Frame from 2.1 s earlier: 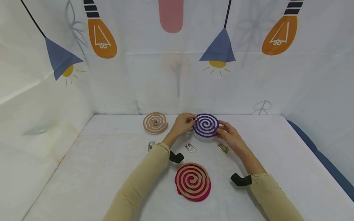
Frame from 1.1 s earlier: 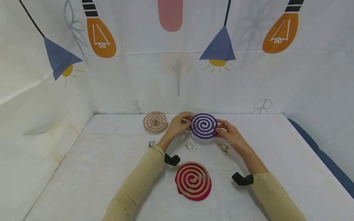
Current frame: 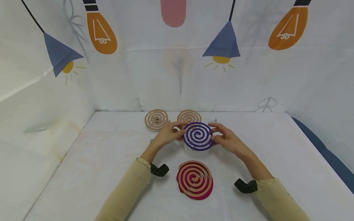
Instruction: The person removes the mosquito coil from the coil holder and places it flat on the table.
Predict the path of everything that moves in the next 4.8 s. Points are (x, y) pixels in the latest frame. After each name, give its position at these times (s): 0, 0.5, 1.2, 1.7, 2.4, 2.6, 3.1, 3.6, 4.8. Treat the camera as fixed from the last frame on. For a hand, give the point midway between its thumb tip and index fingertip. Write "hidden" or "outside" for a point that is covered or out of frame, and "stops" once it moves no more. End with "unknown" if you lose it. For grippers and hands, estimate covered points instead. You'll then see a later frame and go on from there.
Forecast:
purple mosquito coil: (199, 136) (197, 144) (195, 154) (194, 157) (194, 164) (194, 165) (195, 171) (194, 174) (194, 178)
left hand: (188, 129) (186, 137) (186, 145) (186, 147) (185, 152) (185, 154) (185, 161) (186, 164) (185, 166)
right hand: (210, 132) (208, 137) (206, 144) (205, 147) (204, 153) (203, 154) (203, 160) (203, 162) (202, 166)

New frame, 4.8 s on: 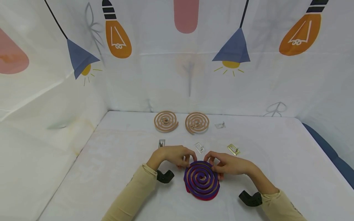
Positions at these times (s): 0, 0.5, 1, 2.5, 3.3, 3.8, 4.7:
left hand: (192, 167) (193, 168) (193, 168) (191, 148) (187, 133) (187, 128) (186, 123)
right hand: (209, 167) (209, 168) (209, 169) (211, 148) (213, 140) (214, 137) (215, 130)

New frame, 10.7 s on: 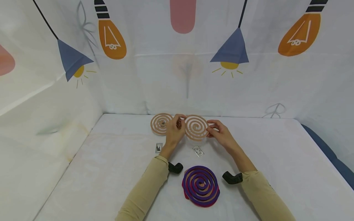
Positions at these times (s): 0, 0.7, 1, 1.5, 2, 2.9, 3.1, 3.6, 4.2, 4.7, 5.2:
tan mosquito coil: (196, 127) (196, 129) (196, 131) (196, 134) (195, 138) (196, 142) (196, 143) (196, 145) (196, 149) (196, 152) (196, 157)
left hand: (185, 120) (187, 120) (187, 122) (187, 127) (188, 130) (188, 135) (188, 135) (188, 136) (188, 139) (188, 142) (188, 147)
right hand: (209, 126) (209, 126) (208, 127) (208, 130) (207, 132) (206, 135) (206, 136) (205, 137) (204, 141) (205, 143) (205, 147)

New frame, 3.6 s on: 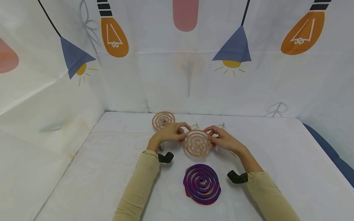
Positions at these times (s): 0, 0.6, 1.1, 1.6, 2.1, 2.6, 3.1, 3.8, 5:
tan mosquito coil: (197, 143) (197, 147) (197, 150) (198, 155) (198, 159) (200, 167) (201, 174) (202, 178) (202, 183)
left hand: (190, 135) (190, 138) (190, 140) (189, 145) (190, 150) (190, 158) (190, 165) (191, 166) (191, 171)
right hand: (207, 136) (206, 139) (206, 141) (207, 145) (208, 149) (209, 156) (209, 163) (210, 166) (211, 170)

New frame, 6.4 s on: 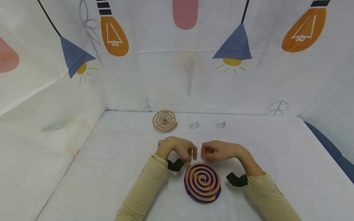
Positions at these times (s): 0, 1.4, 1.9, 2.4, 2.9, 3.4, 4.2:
left hand: (192, 162) (159, 107) (153, 110) (153, 112) (152, 113) (154, 114) (155, 115)
right hand: (205, 159) (199, 135) (198, 135) (196, 131) (192, 125) (187, 120) (179, 116)

